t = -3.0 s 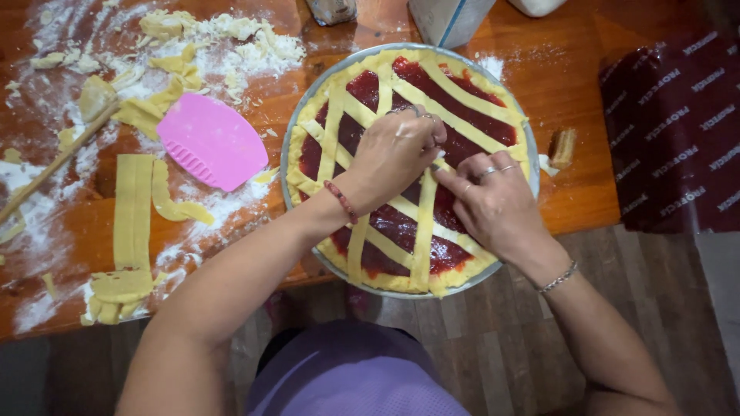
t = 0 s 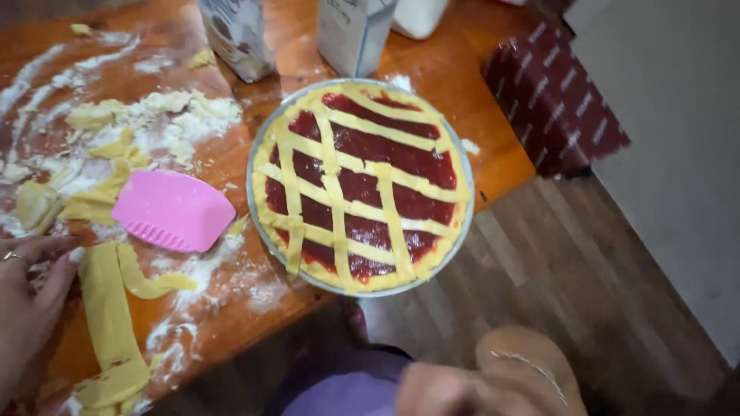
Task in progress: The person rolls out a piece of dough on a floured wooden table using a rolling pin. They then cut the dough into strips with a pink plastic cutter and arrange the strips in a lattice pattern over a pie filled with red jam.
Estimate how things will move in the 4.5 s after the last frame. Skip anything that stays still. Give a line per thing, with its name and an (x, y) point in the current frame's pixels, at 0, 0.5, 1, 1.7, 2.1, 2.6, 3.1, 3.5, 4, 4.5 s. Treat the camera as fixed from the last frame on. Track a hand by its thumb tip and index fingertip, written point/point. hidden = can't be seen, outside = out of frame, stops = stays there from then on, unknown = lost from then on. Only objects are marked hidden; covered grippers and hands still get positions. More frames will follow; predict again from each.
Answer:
wider yellow dough strip: (98, 306) (98, 306) (98, 306) (98, 306) (102, 312) (96, 315) (84, 338) (77, 324) (65, 304) (257, 147)
left hand: (69, 244)/(70, 234) (62, 257)/(67, 244) (80, 248)/(75, 244) (91, 261)/(86, 250) (68, 269)/(56, 266) (57, 280)/(55, 284) (60, 345)/(37, 312) (57, 352)/(55, 347) (40, 352)/(52, 332) (256, 195)/(261, 167)

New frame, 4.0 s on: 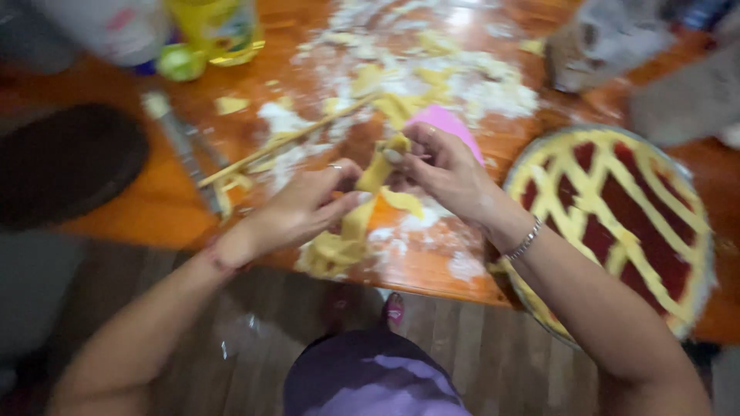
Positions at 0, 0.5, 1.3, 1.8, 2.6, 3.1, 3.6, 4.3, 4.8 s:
wider yellow dough strip: (376, 173) (665, 172) (694, 203) (686, 197) (681, 200) (678, 204) (671, 195) (667, 191) (651, 199)
left hand: (365, 198)/(364, 188) (631, 207)/(641, 187) (668, 223)/(673, 199) (662, 217)/(677, 194) (639, 216)/(639, 209) (636, 193)/(648, 189) (647, 209)/(659, 207) (658, 213)/(668, 211) (497, 117)/(501, 94)
right hand: (395, 160)/(388, 146) (711, 155)/(705, 151) (734, 191)/(723, 182) (718, 187)/(707, 174) (717, 189)/(707, 179) (708, 190)/(701, 179) (680, 176)/(679, 163) (667, 159)/(675, 154) (692, 168)/(685, 154)

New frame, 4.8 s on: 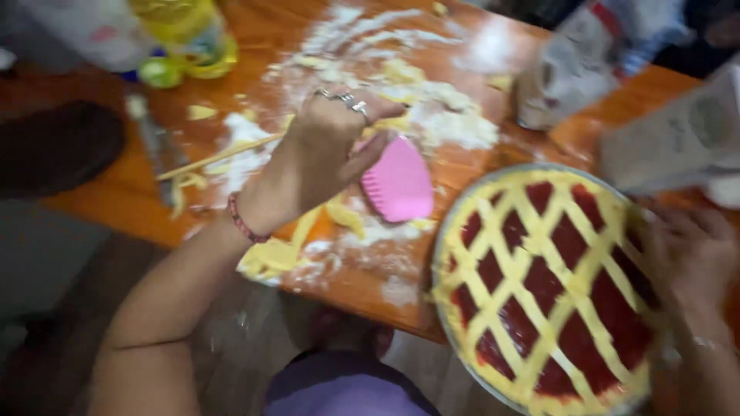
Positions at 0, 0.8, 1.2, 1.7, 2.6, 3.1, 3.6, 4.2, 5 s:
narrower yellow dough strip: (305, 225) (317, 205) (307, 212) (311, 218) (541, 229) (617, 386) (613, 374) (594, 357) (585, 354)
left hand: (394, 138)/(401, 116) (338, 166)/(331, 158) (317, 179)/(307, 169) (300, 220)/(303, 206) (490, 284)/(506, 273) outside/(622, 392) outside/(625, 390) outside/(618, 399) (623, 404)/(628, 370)
right hand: (650, 219)/(646, 204) (350, 188)/(354, 176) (327, 202)/(333, 184) (317, 207)/(309, 192) (584, 211)/(582, 187) (680, 380)/(670, 356) (667, 379)/(651, 350) (647, 354)/(628, 327) (630, 345)/(634, 329)

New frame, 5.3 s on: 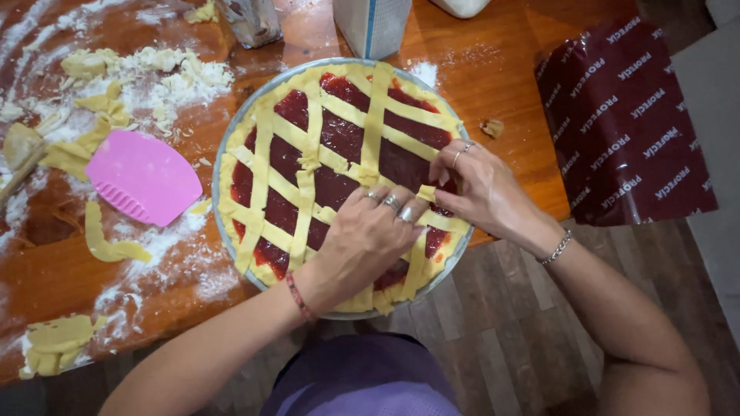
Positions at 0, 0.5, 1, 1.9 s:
left hand: (424, 225)/(421, 211) (415, 172)/(414, 178) (394, 200)/(395, 196) (258, 381)/(259, 374)
right hand: (434, 197)/(438, 183) (431, 191)/(444, 176) (427, 195)/(417, 182) (468, 331)/(465, 319)

